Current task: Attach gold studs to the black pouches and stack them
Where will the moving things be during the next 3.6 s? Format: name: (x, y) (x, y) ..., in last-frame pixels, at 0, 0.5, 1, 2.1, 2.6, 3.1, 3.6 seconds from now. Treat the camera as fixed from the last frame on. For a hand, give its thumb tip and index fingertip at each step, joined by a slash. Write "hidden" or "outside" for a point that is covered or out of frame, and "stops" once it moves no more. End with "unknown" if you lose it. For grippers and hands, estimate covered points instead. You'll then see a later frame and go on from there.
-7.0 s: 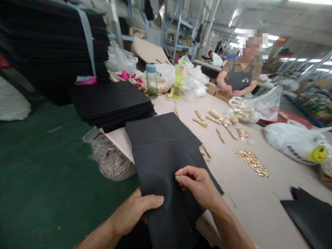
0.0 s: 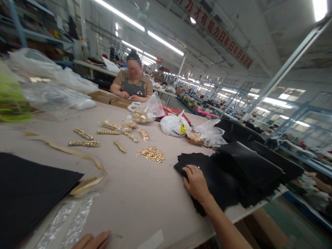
black pouch: (207, 180) (205, 179) (204, 185) (184, 181) stops
black pouch: (29, 194) (29, 194) (29, 194) (29, 194) (29, 194) outside hidden
right hand: (187, 178)/(184, 169) (201, 156)/(205, 155) (205, 169)/(208, 167) outside outside unknown

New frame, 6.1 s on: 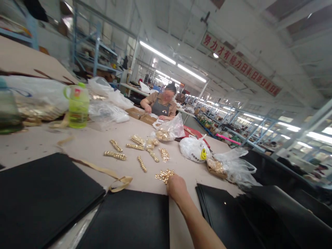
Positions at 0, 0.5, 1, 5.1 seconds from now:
black pouch: hidden outside outside (242, 240)
right hand: (172, 184)/(170, 185) (153, 225)/(152, 228) outside outside

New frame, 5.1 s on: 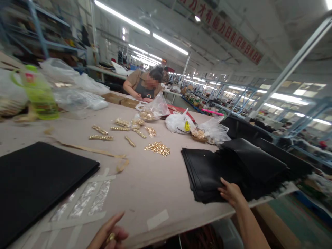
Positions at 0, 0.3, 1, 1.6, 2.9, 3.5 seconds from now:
black pouch: (210, 173) (199, 175) stops
black pouch: (41, 183) (41, 183) (41, 183) (41, 183) (27, 218) (75, 228)
gold stud: hidden hidden (85, 230) hidden hidden (72, 227)
right hand: (220, 177)/(227, 183) (211, 183)/(213, 184) (91, 232)/(88, 232) (74, 229)/(70, 236) (34, 205)/(32, 210) (68, 226)/(74, 225)

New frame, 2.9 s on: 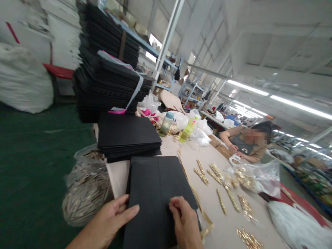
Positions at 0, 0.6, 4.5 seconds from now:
black pouch: (158, 201) outside outside
left hand: (140, 201)/(140, 195) outside outside
right hand: (173, 205)/(170, 206) outside outside

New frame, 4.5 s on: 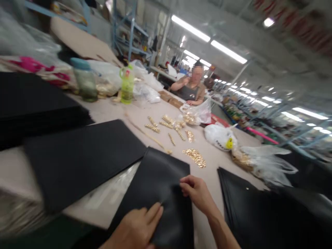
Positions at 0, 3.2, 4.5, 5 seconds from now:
black pouch: (158, 197) (251, 221) stops
black pouch: (83, 159) (83, 159) (100, 171) (106, 208)
bunch of gold studs: hidden (147, 230) hidden outside
left hand: outside/(163, 217) (153, 226)/(155, 186) (8, 206)/(19, 208) outside/(57, 234)
right hand: (181, 185)/(179, 185) (249, 229)/(251, 216) (110, 164)/(107, 169) (114, 190)/(115, 189)

